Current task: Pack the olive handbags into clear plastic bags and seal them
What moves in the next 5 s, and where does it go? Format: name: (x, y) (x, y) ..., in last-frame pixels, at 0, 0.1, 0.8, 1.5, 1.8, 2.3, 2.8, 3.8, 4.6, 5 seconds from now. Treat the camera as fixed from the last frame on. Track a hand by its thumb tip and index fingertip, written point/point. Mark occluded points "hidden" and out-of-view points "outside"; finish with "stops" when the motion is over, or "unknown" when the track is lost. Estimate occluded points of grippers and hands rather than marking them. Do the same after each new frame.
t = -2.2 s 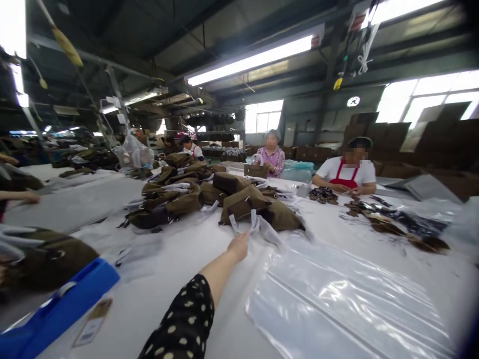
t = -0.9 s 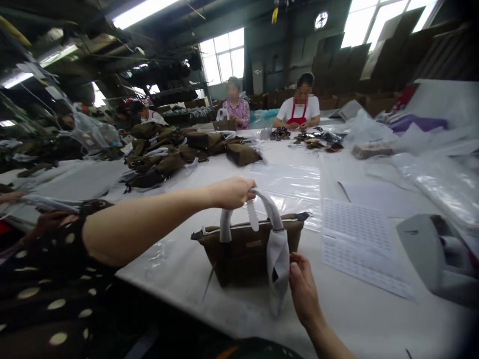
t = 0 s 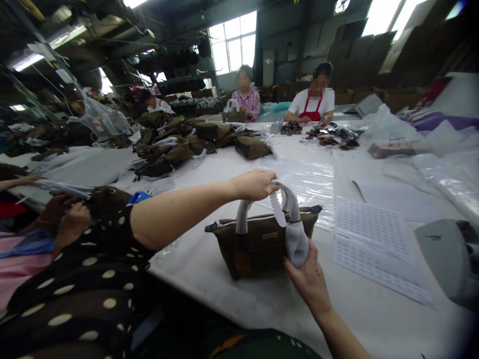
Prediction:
olive handbag with wrapped handles: (263, 244) (264, 243) (291, 215) (284, 268) (282, 263) (280, 262) (284, 262) (279, 263) stops
clear plastic bag: (299, 187) (299, 187) (299, 187) (299, 187) (299, 187) (299, 187) (299, 187) (289, 191) (275, 187) (280, 189)
left hand: (278, 187)/(276, 186) (276, 188)/(275, 187) (287, 190)/(277, 177) (258, 290)/(257, 269) (253, 279)/(257, 259) (270, 255)/(275, 235) (254, 233)/(257, 217) (273, 184)/(268, 185) (270, 187)/(263, 187) (244, 169)/(241, 171)
right hand: (286, 257)/(305, 237) (293, 255)/(303, 237) (339, 228)/(334, 219) (329, 307)/(330, 277) (340, 300)/(331, 295) (302, 247)/(290, 236) (292, 254)/(291, 231) (305, 190)/(301, 189) (301, 201)/(301, 198) (333, 178)/(337, 185)

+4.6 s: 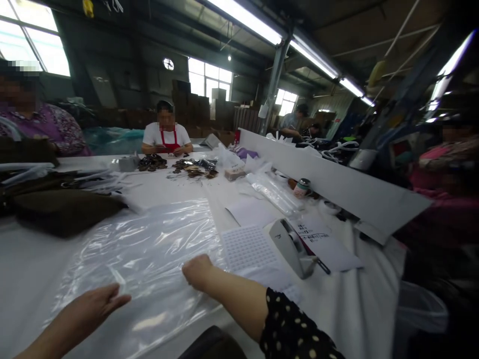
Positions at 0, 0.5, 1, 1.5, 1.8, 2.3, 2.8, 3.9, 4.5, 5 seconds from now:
olive handbag with wrapped handles: (213, 346) (213, 346) (213, 346) (213, 346) (213, 346) (213, 346) outside outside outside outside
clear plastic bag: (146, 269) (145, 277) (152, 313) outside outside outside outside outside outside outside
left hand: (124, 300)/(108, 307) (4, 322)/outside unknown
right hand: (188, 283)/(187, 276) (211, 234)/(218, 240) (241, 316)/(226, 309) (242, 358)/(238, 318) (237, 358)/(236, 348) outside outside outside outside outside

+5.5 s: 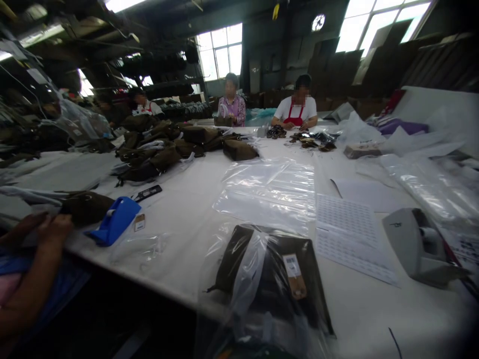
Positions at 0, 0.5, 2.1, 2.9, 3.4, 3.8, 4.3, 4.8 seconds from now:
olive handbag with wrapped handles: (274, 256) (290, 258) (249, 237) (273, 188) (265, 240) (267, 231) stops
clear plastic bag: (275, 242) (289, 226) (246, 209) (277, 175) (264, 264) (271, 246) stops
white sheet of small stickers: (350, 233) (350, 233) (350, 233) (350, 233) (350, 233) (345, 228) (339, 232) (345, 229)

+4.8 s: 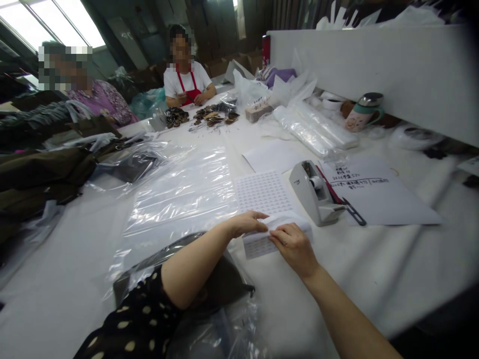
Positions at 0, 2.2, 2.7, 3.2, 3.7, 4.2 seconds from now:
olive handbag with wrapped handles: (187, 284) hidden (120, 295) (179, 281) (151, 311) (122, 247)
clear plastic bag: (193, 304) hidden (98, 280) (173, 265) (136, 292) (85, 230)
white sheet of small stickers: (268, 211) (236, 259) stops

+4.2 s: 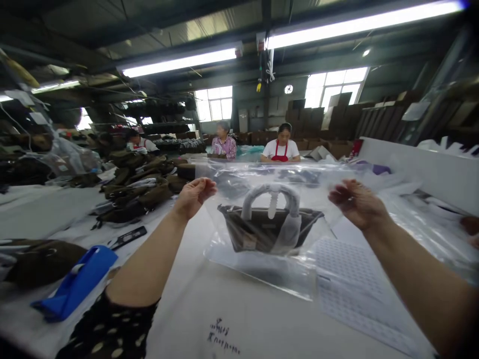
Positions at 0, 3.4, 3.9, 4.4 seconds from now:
olive handbag with wrapped handles: (269, 229) (273, 283) (269, 288) (275, 290)
clear plastic bag: (269, 211) (279, 315) (273, 314) (280, 320)
left hand: (207, 182)/(208, 185) (260, 302)/(251, 285) (259, 304)/(248, 286) (264, 307)/(260, 288)

